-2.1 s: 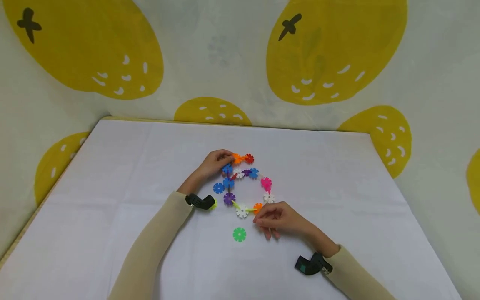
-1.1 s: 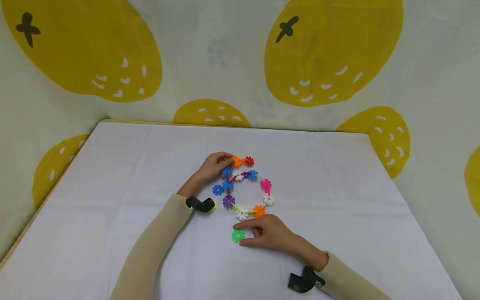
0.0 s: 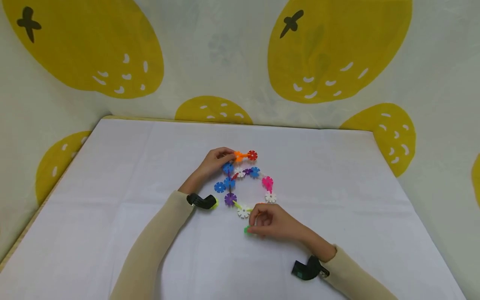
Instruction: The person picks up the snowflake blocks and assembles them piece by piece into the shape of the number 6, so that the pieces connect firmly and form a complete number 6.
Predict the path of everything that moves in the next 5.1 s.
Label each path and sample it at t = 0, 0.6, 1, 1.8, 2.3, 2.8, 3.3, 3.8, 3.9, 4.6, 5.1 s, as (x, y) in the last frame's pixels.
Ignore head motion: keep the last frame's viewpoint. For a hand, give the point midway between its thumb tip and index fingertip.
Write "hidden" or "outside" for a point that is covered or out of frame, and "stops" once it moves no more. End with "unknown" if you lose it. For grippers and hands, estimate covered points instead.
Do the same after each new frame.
green snowflake block: (247, 230) (252, 206) (261, 188) (259, 163) (254, 161) stops
right hand: (255, 231) (257, 204) (266, 185) (266, 160) (262, 159) (261, 161) (261, 159) (263, 160) (260, 162) (228, 189) (220, 192)

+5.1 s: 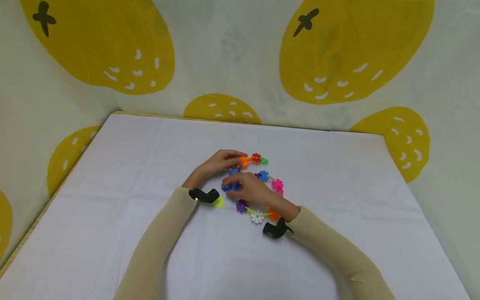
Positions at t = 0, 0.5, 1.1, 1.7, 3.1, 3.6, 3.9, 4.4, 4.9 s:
blue snowflake block: (227, 187) (227, 191) (227, 193) (235, 177) (272, 164) stops
right hand: (228, 192) (230, 193) (232, 194) (242, 182) (280, 160) (277, 161) stops

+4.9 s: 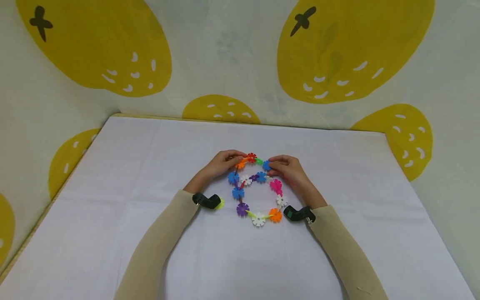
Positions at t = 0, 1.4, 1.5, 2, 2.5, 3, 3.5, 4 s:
right hand: (275, 162) (273, 160) (273, 160) (272, 158) (277, 158) (282, 161) (263, 172) (237, 189)

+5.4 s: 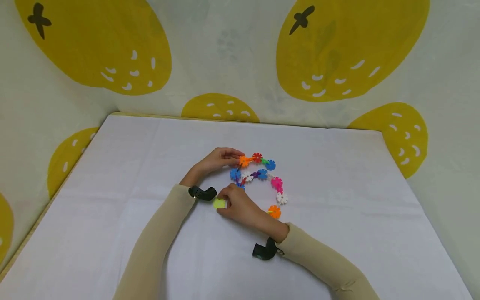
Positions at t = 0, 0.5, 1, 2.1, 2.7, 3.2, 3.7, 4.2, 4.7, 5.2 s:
yellow snowflake block: (219, 203) (221, 206) (232, 190) (269, 165) (276, 164) stops
right hand: (222, 207) (225, 209) (236, 192) (274, 165) (282, 164) (278, 161) (280, 164) stops

